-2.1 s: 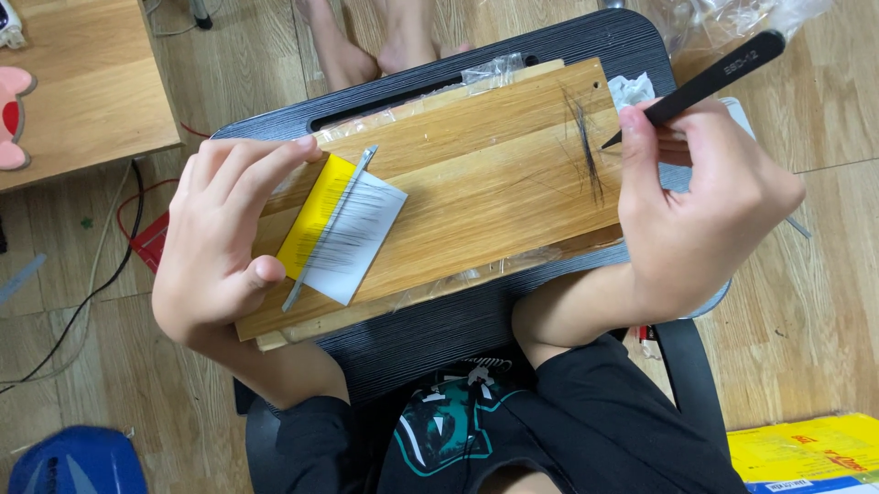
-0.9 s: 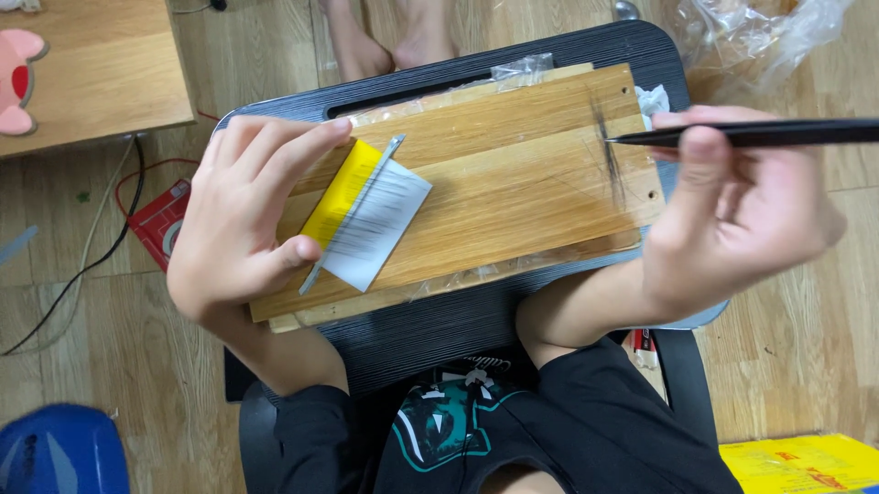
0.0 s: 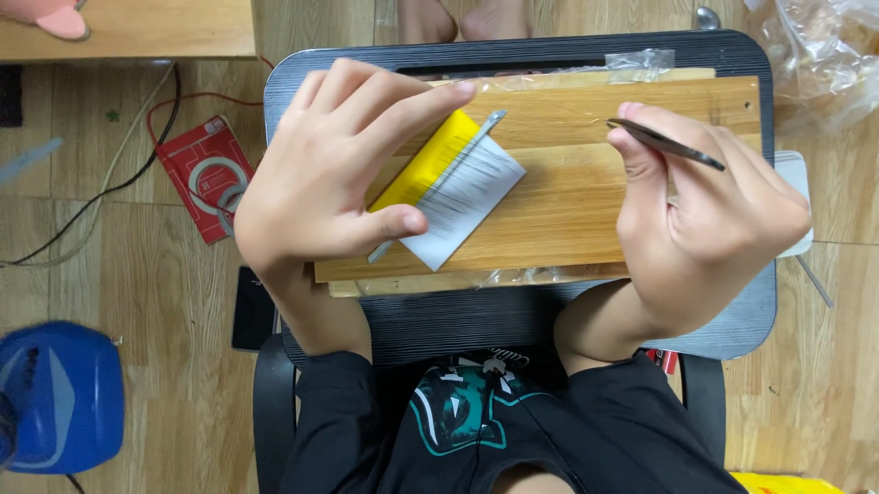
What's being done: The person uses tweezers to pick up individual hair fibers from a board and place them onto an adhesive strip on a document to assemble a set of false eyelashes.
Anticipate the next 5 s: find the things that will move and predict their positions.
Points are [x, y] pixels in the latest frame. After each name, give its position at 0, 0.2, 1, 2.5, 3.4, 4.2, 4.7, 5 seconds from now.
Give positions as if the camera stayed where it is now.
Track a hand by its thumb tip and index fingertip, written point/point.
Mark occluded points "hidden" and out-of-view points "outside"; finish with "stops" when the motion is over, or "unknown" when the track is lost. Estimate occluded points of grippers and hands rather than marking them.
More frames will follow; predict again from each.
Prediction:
black tweezers: [666, 144] [659, 150] [672, 165] [730, 113] [753, 96] [762, 92] [762, 88] [749, 96]
left hand: [423, 229]/[466, 93] [426, 229]/[470, 91] [429, 229]/[467, 91] [441, 230]/[471, 89] [454, 238]/[475, 92] [460, 235]/[476, 91] stops
right hand: [624, 115]/[629, 116] [623, 115]/[628, 115] [661, 122]/[642, 139] [668, 99]/[670, 102] [742, 83]/[732, 83] [711, 86]/[704, 84] [697, 81]/[679, 104] [686, 87]/[673, 104]

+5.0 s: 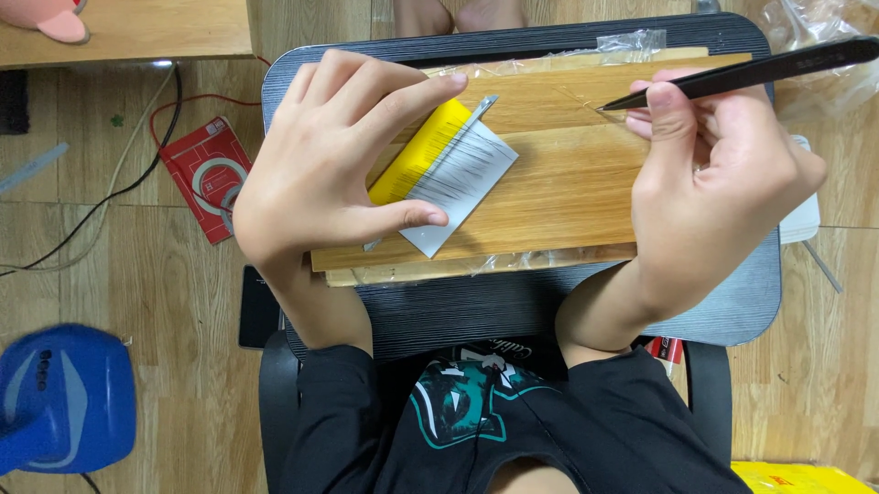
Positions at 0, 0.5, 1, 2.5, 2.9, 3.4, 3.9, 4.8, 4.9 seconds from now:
black tweezers: [735, 77] [744, 76] [745, 87] [586, 143] [589, 138] [591, 147] [591, 141] stops
single black hair fiber: [591, 106] [601, 107] [595, 108] [459, 144] [464, 143] [459, 144] [458, 139] [455, 145] [456, 146]
left hand: [449, 222]/[455, 82] [449, 222]/[455, 82] [450, 221]/[456, 82] [449, 233]/[470, 94] stops
right hand: [669, 70]/[659, 89] [690, 67]/[669, 92] [704, 73]/[687, 101] [528, 131]/[525, 142] [529, 127]/[526, 141] [531, 135]/[527, 142] [533, 126]/[533, 130] [523, 131]/[523, 153] [525, 129]/[523, 149]

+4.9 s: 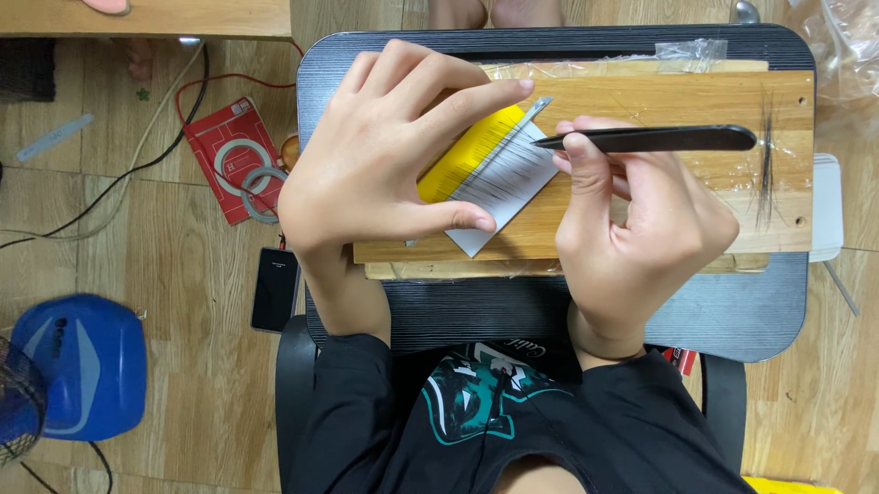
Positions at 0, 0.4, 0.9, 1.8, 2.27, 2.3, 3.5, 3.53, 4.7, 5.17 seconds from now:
black tweezers: [643, 139] [648, 140] [653, 139] [645, 136] [642, 135] [643, 136] [707, 125] [708, 124] stops
left hand: [494, 226]/[524, 85] [494, 226]/[525, 84] [497, 226]/[524, 88] [494, 226]/[528, 101] [499, 231]/[518, 116] [499, 232]/[517, 117] [500, 223]/[499, 132] [499, 223]/[504, 127] [479, 233]/[509, 126] [433, 170]/[494, 157]
right hand: [580, 126]/[571, 146] [584, 125]/[578, 139] [589, 126]/[584, 135] [580, 123]/[576, 145] [582, 123]/[575, 140] [582, 122]/[575, 141] [637, 116]/[621, 124] stops

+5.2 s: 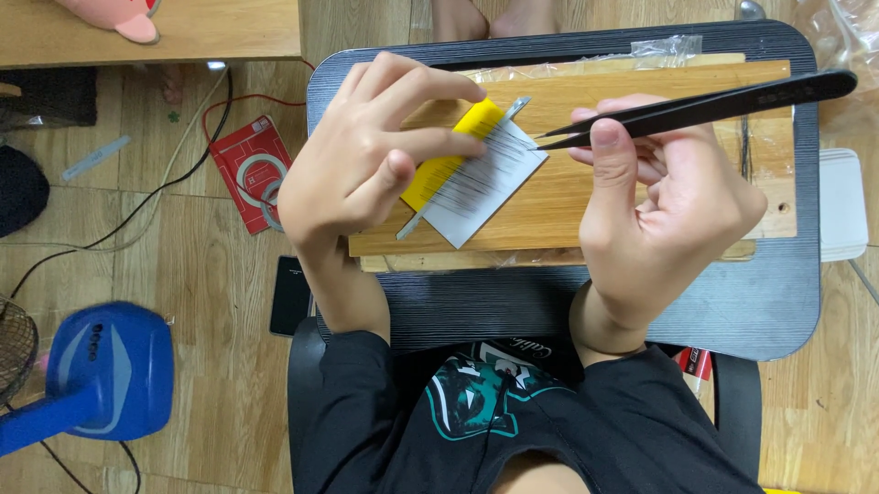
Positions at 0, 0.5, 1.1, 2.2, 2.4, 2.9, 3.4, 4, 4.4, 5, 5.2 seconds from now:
black tweezers: [691, 111] [687, 112] [696, 113] [871, 153] [874, 169] [869, 175] outside outside outside outside outside
left hand: [418, 164]/[487, 155] [403, 189]/[465, 165] [404, 207]/[448, 165] [383, 221]/[432, 145] [385, 218]/[421, 149] [386, 221]/[423, 150] [393, 222]/[424, 151] [399, 225]/[427, 153] [404, 224]/[430, 153] [408, 225]/[431, 151] [413, 224]/[432, 152]
right hand: [615, 109]/[603, 112] [609, 109]/[600, 111] [618, 111]/[606, 114] outside [876, 158]/[853, 153] [821, 164]/[799, 162] outside outside/[845, 171] [849, 183]/[830, 181] [863, 166]/[839, 177] [859, 170]/[837, 176]

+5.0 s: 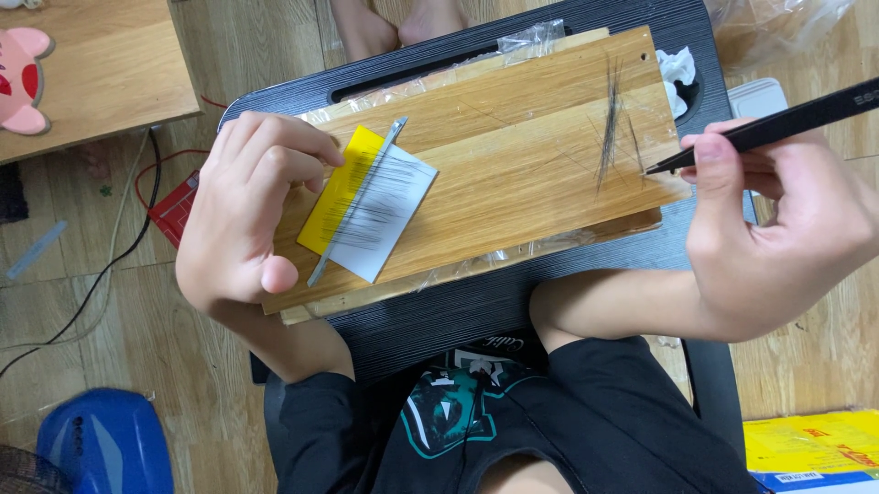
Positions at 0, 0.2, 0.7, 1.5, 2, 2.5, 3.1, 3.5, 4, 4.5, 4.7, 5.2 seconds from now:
black tweezers: [769, 129] [770, 129] [780, 151] [783, 151] [808, 159] [788, 117] [781, 94] [791, 118] [801, 110] [802, 92] [800, 102] [804, 69]
left hand: [276, 284]/[314, 192] [281, 282]/[315, 193] [296, 280]/[316, 191] [304, 270]/[316, 189] [312, 266]/[316, 187] [313, 266]/[317, 187] [324, 272]/[318, 189] [328, 270]/[320, 188] [341, 270]/[317, 190] [342, 274]/[321, 185] [346, 275]/[322, 183] [352, 276]/[327, 179]
right hand: [721, 119]/[710, 130] [716, 125]/[708, 129] [743, 133]/[726, 143] [747, 133]/[731, 135] [796, 139]/[783, 136] [749, 110]/[738, 98] [727, 97]/[702, 94] [756, 112]/[730, 104] [799, 102]/[780, 85] [845, 76]/[795, 69] [851, 91]/[804, 83] [812, 53]/[777, 53]

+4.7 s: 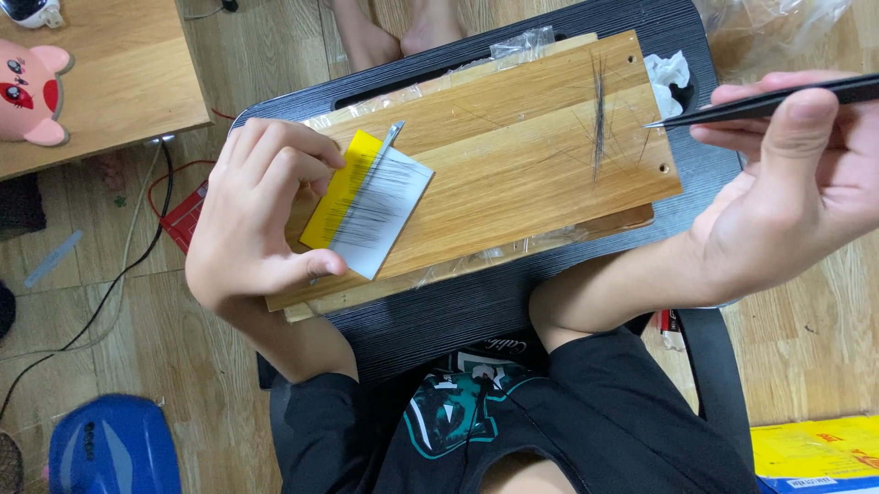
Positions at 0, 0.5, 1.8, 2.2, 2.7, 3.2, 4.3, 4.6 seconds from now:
black tweezers: [776, 103] [776, 72] [742, 46] [754, 56] outside [746, 5] [723, 5] [716, 8]
left hand: [343, 275]/[322, 189] [349, 276]/[326, 185] [369, 261]/[317, 194] [363, 285]/[320, 194] [356, 281]/[310, 193] [362, 275]/[311, 192] stops
right hand: [820, 91]/[781, 85] [780, 56]/[752, 57] [670, 50]/[676, 65] [705, 54]/[697, 66] outside/[697, 16] [695, 1]/[691, 12] [680, 6]/[680, 9] [674, 8]/[675, 15]

